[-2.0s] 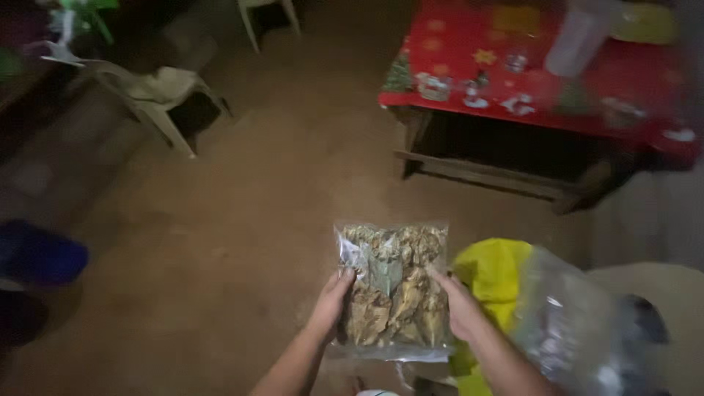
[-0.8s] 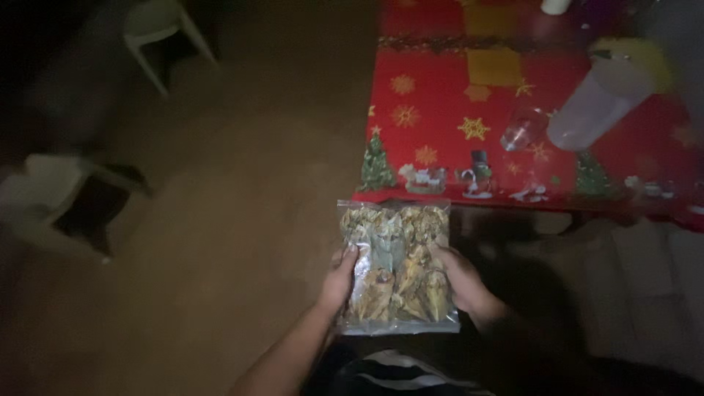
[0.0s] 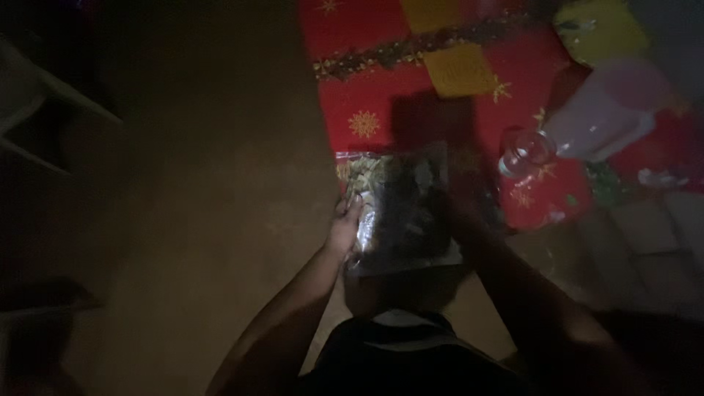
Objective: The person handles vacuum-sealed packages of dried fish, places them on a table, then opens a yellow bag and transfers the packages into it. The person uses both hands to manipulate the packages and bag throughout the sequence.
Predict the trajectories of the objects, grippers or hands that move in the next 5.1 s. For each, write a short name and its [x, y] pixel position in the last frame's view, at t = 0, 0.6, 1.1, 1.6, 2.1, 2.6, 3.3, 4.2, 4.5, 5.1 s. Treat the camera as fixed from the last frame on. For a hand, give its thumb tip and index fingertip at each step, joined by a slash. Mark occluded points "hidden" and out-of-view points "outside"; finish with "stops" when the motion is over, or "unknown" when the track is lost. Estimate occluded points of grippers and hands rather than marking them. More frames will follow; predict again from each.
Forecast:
flat clear pack of dried fish: [400, 209] [390, 215] [371, 172] [353, 155] [349, 146] [364, 161] [351, 161] stops
left hand: [356, 203]/[360, 204] [354, 202]/[328, 196] [359, 193]/[363, 176] [357, 164]/[350, 140] [375, 176]/[369, 146] [389, 210]/[404, 183] [498, 284]/[519, 251] outside outside outside
right hand: [431, 184]/[430, 178] [408, 200]/[413, 192] [405, 183]/[413, 173] [442, 238]/[451, 226] [483, 225]/[494, 210] [528, 258]/[531, 239] [606, 379]/[625, 372] outside outside outside

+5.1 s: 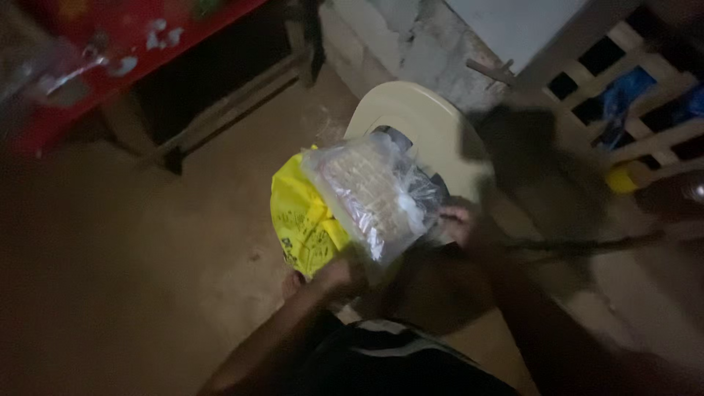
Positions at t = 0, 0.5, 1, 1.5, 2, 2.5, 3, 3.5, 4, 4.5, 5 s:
large translucent bag of dried fish: [368, 198] [368, 198] [368, 198] [368, 198] [368, 198] [368, 198] [371, 178] [372, 179] [367, 186] stops
small knotted bag of dried fish: [416, 192] [416, 192] [410, 158] [410, 175] [395, 179] [370, 196] [379, 202] [377, 210] [339, 228] stops
left hand: [356, 284]/[358, 264] [304, 322]/[299, 316] [353, 255]/[344, 246] [386, 229]/[375, 199] [380, 196]/[379, 186] [364, 209]/[357, 203] [380, 227]/[354, 222] [373, 229]/[351, 221] [331, 246]/[333, 235] stops
right hand: [438, 215]/[436, 205] [423, 161]/[419, 156] [413, 202]/[399, 172] [409, 175]/[393, 169] [412, 161]/[385, 154] [399, 142]/[390, 151] [396, 164]/[392, 179] [395, 165]/[392, 178] [391, 182]/[395, 185] [386, 184]/[392, 178] [404, 166]/[394, 172]

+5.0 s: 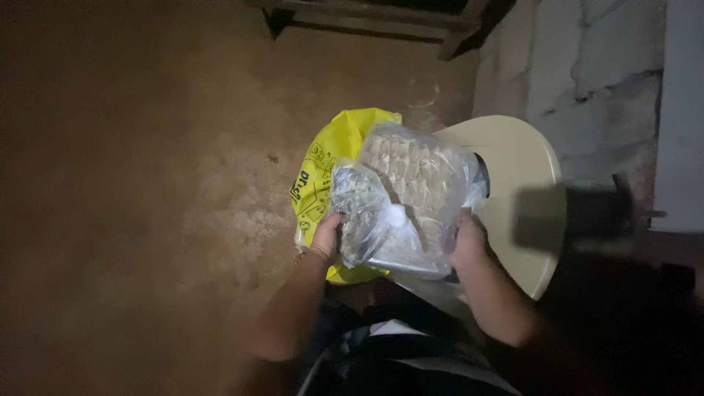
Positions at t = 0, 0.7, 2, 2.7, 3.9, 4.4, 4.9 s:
large translucent bag of dried fish: [418, 196] [405, 206] [397, 186] [379, 183] outside hidden outside
small knotted bag of dried fish: [361, 211] [353, 220] [335, 226] [269, 229] outside outside outside
left hand: [344, 217]/[353, 210] [315, 219]/[328, 207] [342, 199]/[355, 197] [323, 217]/[348, 217] outside outside outside
right hand: [461, 205]/[447, 201] [418, 201]/[416, 202] [412, 152]/[416, 160] [394, 159]/[403, 152] outside outside outside

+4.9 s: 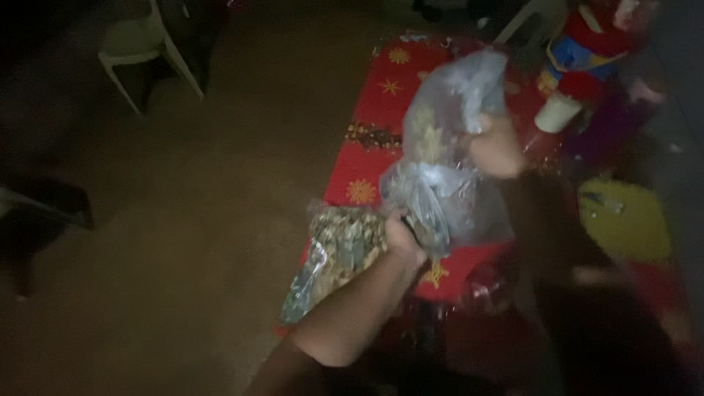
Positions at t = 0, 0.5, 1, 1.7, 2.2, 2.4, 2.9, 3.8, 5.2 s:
flat clear pack of dried fish: [350, 253] [350, 253] [350, 253] [350, 253] [350, 253] [350, 253] [370, 264] [386, 194] hidden
large translucent bag of dried fish: [460, 143] [425, 127] [421, 142] [416, 142] [424, 145] [433, 159] [447, 186] [447, 186] hidden
small knotted bag of dried fish: [416, 204] [416, 180] [407, 177] [379, 177] [371, 178] [375, 189] [394, 222] [394, 222] hidden
left hand: [407, 206]/[427, 196] [406, 216]/[428, 209] [405, 218]/[415, 217] [378, 205]/[369, 211] [361, 207]/[347, 204] [355, 231]/[336, 218] [357, 311]/[356, 270] [405, 256]/[406, 261] outside
right hand: [452, 135]/[451, 116] [424, 159]/[425, 156] [427, 160]/[431, 151] [434, 148]/[450, 125] [435, 159]/[451, 123] [419, 188]/[431, 157] [392, 332]/[393, 312] outside outside

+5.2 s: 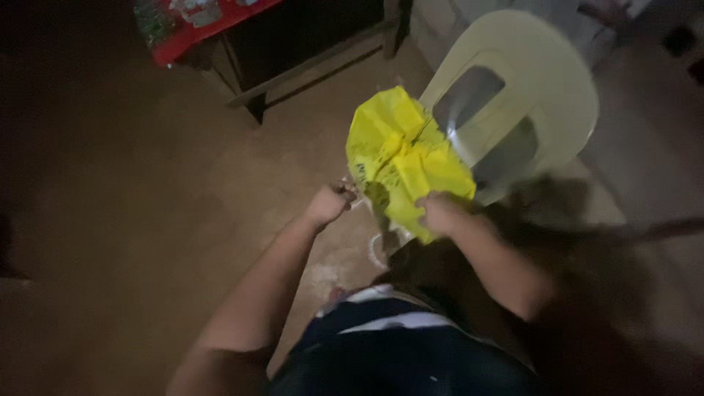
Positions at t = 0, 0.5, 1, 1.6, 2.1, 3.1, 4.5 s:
yellow tote bag: [405, 163] [380, 174] [384, 151] [382, 155] [375, 143] [379, 144] [379, 157]
left hand: [352, 198]/[351, 196] [390, 214]/[388, 211] [375, 216]/[371, 214] [363, 209]/[360, 211] [377, 151]/[372, 149] [385, 214]/[387, 217] [282, 234]/[293, 236]
right hand: [421, 223]/[417, 205] [452, 213]/[446, 202] [424, 160]/[423, 159] [378, 158]/[377, 160] [393, 116]/[389, 124] [398, 188]/[397, 191] [447, 80]/[449, 55]

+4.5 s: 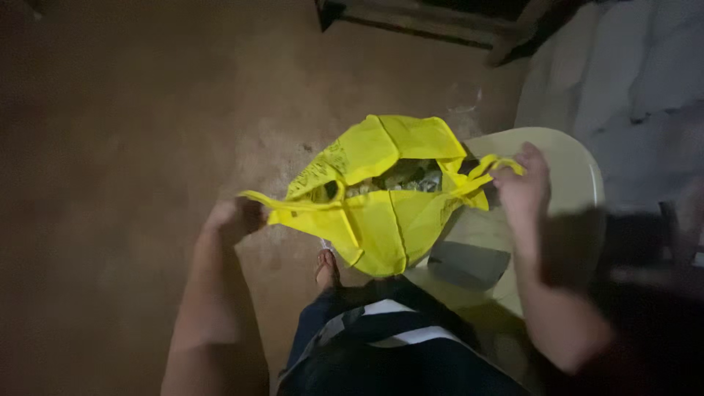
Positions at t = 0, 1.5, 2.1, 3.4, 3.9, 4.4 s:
yellow tote bag: [380, 196] [379, 176] [381, 181] [381, 198] [389, 190] [380, 195]
left hand: [247, 193]/[257, 201] [316, 136]/[326, 143] [289, 151]/[282, 162] [305, 208]/[298, 202] [378, 257]/[371, 241] [372, 281]/[378, 265]
right hand: [502, 171]/[526, 147] [421, 144]/[422, 104] [454, 135]/[454, 120] [421, 286]/[414, 261] [435, 219]/[440, 197] [435, 181]/[453, 178]

